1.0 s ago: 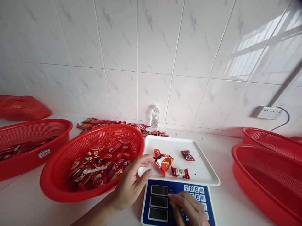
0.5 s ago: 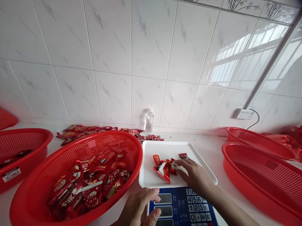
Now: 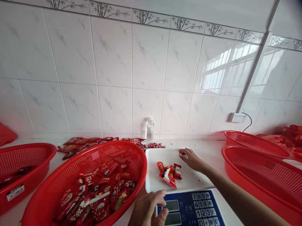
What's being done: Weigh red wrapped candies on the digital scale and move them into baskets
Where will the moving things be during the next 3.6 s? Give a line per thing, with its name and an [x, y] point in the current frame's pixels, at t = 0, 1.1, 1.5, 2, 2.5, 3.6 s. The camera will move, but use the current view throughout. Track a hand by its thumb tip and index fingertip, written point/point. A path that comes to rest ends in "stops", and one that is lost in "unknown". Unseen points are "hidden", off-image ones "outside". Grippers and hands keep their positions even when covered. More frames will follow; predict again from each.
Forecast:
handful of red wrapped candies: [169, 173] [160, 176] [171, 171] [200, 160] hidden hidden
left hand: [164, 211]/[164, 193] [163, 209]/[167, 194] [163, 205]/[166, 191] [165, 204]/[167, 191] [168, 207]/[171, 194] [169, 212]/[172, 200]
right hand: [180, 155]/[178, 153] [158, 173]/[157, 170] [164, 159]/[166, 163] [190, 147]/[191, 151] unknown

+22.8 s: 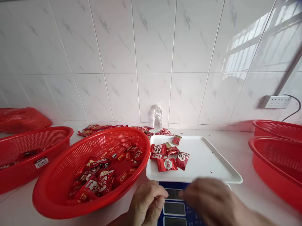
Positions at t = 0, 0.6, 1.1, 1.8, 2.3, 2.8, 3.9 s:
bunch of red and white wrapped candies: [168, 156] [168, 156] [168, 156] [168, 157] [163, 157] [165, 153] [161, 147]
left hand: [162, 202]/[169, 201] [166, 210]/[173, 210] [156, 187]/[163, 188] [151, 181]/[158, 184] [154, 191]/[161, 194] [155, 194]/[162, 197] [158, 196]/[165, 201]
right hand: [191, 214]/[174, 206] [181, 143]/[175, 143] [159, 139]/[155, 133] [187, 168]/[180, 166] [167, 178]/[165, 175] [175, 162]/[167, 151] [163, 147]/[160, 140]

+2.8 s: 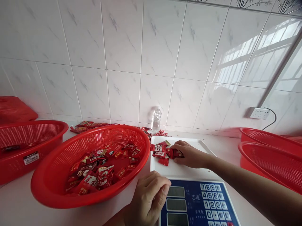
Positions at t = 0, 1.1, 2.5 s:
bunch of red and white wrapped candies: [166, 153] [163, 146] [160, 154]
left hand: [164, 188]/[171, 190] [167, 190]/[174, 194] [169, 192]/[174, 195]
right hand: [177, 161]/[169, 151] [165, 146]/[163, 139] [160, 159]/[156, 149]

